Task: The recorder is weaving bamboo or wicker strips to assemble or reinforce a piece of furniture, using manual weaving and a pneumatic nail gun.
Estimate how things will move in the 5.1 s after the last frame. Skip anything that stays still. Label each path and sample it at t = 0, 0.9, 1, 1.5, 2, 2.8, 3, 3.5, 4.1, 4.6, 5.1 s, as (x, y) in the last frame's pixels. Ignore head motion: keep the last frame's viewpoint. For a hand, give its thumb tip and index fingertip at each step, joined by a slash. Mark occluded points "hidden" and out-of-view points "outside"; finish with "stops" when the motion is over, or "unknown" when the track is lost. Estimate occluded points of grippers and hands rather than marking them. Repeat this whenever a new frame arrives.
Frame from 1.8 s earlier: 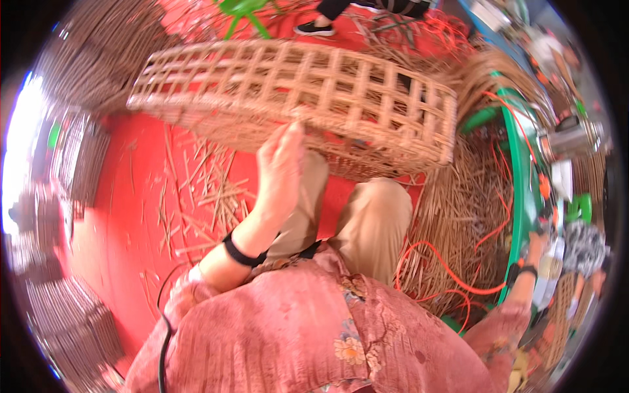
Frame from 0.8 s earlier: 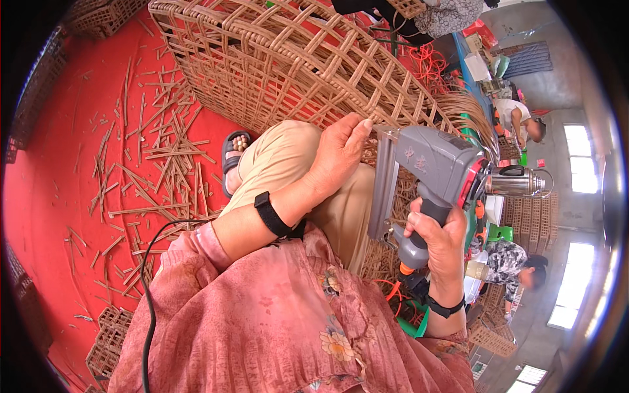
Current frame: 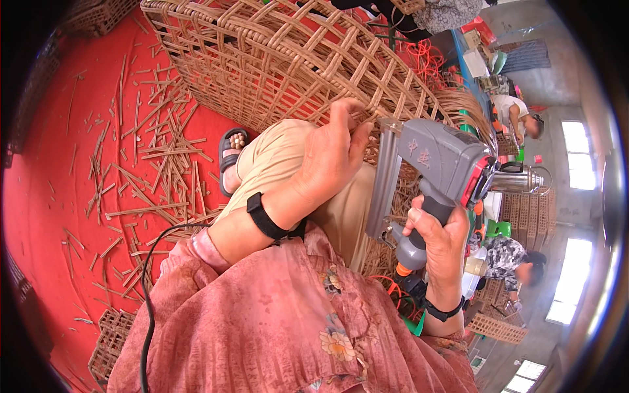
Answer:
woven wicker basket frame: (293, 64) (293, 64) (291, 64) (288, 65) (284, 68) (282, 75) (279, 76) (279, 82) (285, 77) (341, 92) (380, 108)
gray pneumatic nail gun: (432, 175) (433, 162) (432, 163) (432, 172) (434, 171) (435, 168) (442, 159) (450, 138) (458, 165) (451, 246) (401, 261)
wicker binding strip: hidden (278, 124) (275, 109) (272, 61) hidden hidden hidden hidden hidden (352, 131) (365, 117)
left hand: (366, 123)/(356, 103) (359, 118)/(367, 85) (355, 113)/(364, 88) (355, 107)/(365, 95) (372, 116)/(373, 94) (370, 121)/(374, 94) (370, 118)/(377, 85) (370, 118)/(375, 86) (372, 119)/(384, 94) (371, 114)/(376, 97) (380, 104)/(376, 97)
right hand: (416, 209)/(419, 207) (413, 191)/(418, 182) (412, 192)/(417, 183) (410, 200)/(415, 183) (410, 201)/(417, 186) (415, 192)/(419, 182) (428, 185)/(429, 178) (442, 159)/(447, 164) (458, 191)/(456, 180) (453, 254)/(453, 249) (403, 261)/(402, 259)

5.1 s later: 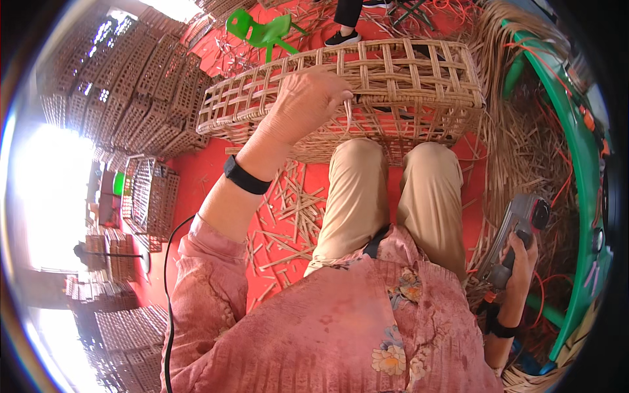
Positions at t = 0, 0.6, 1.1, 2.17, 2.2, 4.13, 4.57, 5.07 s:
woven wicker basket frame: (354, 96) (352, 93) (367, 92) (370, 94) (371, 93) (324, 92) stops
gray pneumatic nail gun: (516, 234) (512, 243) (564, 222) (593, 174) stops
pink-handled snips: (593, 275) (593, 275) (593, 275) (599, 271) hidden (341, 110) (371, 144) (354, 88)
wicker binding strip: (348, 113) (347, 103) hidden hidden hidden (346, 136) (346, 136) (349, 143)
left hand: (347, 95)/(344, 92) (346, 93)/(339, 86) (337, 102)/(335, 96) (333, 104)/(335, 88) (333, 104)/(335, 88) (382, 130)/(406, 126) (405, 141)/(402, 107) (344, 109)/(366, 110)
right hand: (515, 233)/(518, 231) (510, 243)/(512, 241) (548, 243)/(571, 223) (598, 242)/(603, 244) (597, 250)/(600, 252) (438, 169)/(427, 124) (400, 183)/(416, 114) (417, 103)/(399, 49)

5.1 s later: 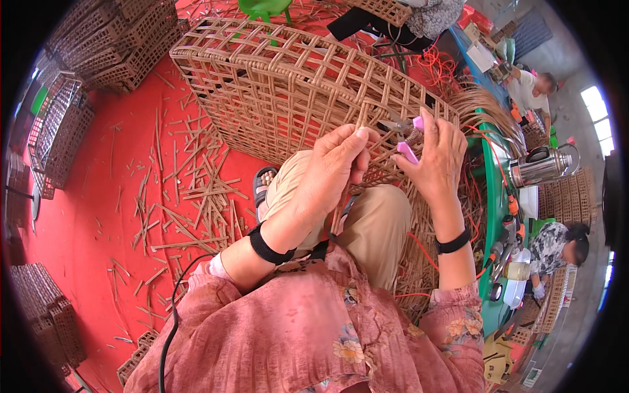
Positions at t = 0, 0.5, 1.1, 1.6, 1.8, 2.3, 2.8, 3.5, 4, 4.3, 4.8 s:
woven wicker basket frame: (313, 90) (313, 90) (313, 90) (347, 102) (345, 109) (344, 114) stops
pink-handled snips: (405, 133) (384, 131) (414, 135) (488, 277) (494, 313) (486, 320) stops
wicker binding strip: (352, 167) (348, 180) hidden hidden hidden hidden hidden hidden hidden hidden hidden
left hand: (361, 133)/(375, 143) (362, 149)/(379, 157) (287, 116)/(283, 106) (350, 98)/(360, 92) (346, 98)/(353, 92) (337, 109)/(344, 102) (341, 115)/(349, 106) (342, 122)/(351, 112) stops
right hand: (407, 154)/(427, 110) (392, 150)/(404, 107) (407, 160)/(432, 124) (475, 271)/(493, 279) (490, 303)/(499, 318) (483, 312)/(479, 325) (484, 298)/(497, 304) (384, 231)/(412, 217) stops

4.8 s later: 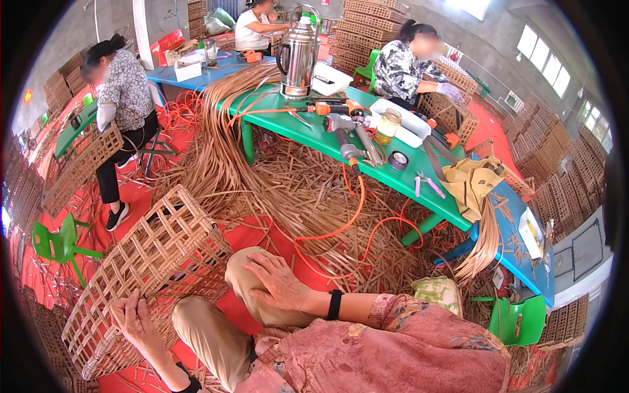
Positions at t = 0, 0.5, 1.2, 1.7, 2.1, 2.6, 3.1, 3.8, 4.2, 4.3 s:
woven wicker basket frame: (149, 275) (148, 275) (148, 276) (142, 280) (139, 304) (135, 314) (154, 342) (147, 288) (156, 258) (155, 250)
left hand: (140, 303)/(134, 292) (141, 303)/(136, 293) (142, 304)/(135, 293) (148, 305)/(143, 297) (129, 304)/(119, 289) (125, 365)/(127, 358) (109, 361)/(115, 351) (90, 251)/(85, 253) (107, 225)/(92, 228) (105, 228)/(85, 224)
right hand: (254, 292)/(249, 263) (254, 291)/(249, 263) (254, 291)/(249, 262) (259, 260)/(258, 243) (188, 180)/(191, 163) (170, 195)/(177, 190) (218, 306)/(207, 286) (241, 377)/(197, 353) (206, 374)/(169, 335) (203, 372)/(167, 342)

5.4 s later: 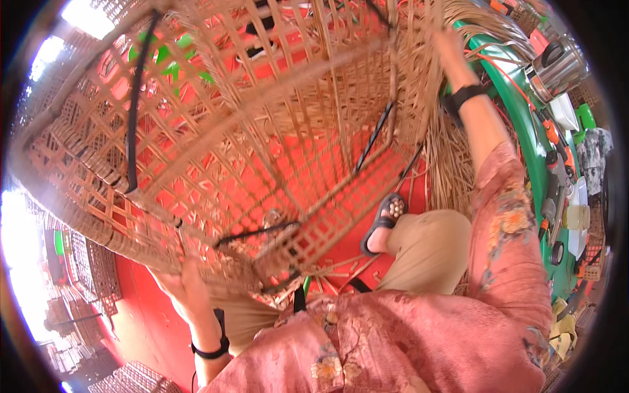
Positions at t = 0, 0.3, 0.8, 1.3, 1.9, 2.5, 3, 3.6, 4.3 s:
woven wicker basket frame: (255, 133) (250, 136) (276, 134) (268, 148) (268, 164) (271, 198) (311, 198) (326, 195) (381, 366)
left hand: (195, 251)/(145, 229) (206, 219)/(195, 210) (119, 209)/(101, 197) (153, 166)/(147, 146) (164, 189)/(146, 170) (189, 242)/(162, 222) (199, 220)/(176, 191) (163, 248)/(157, 212) unknown

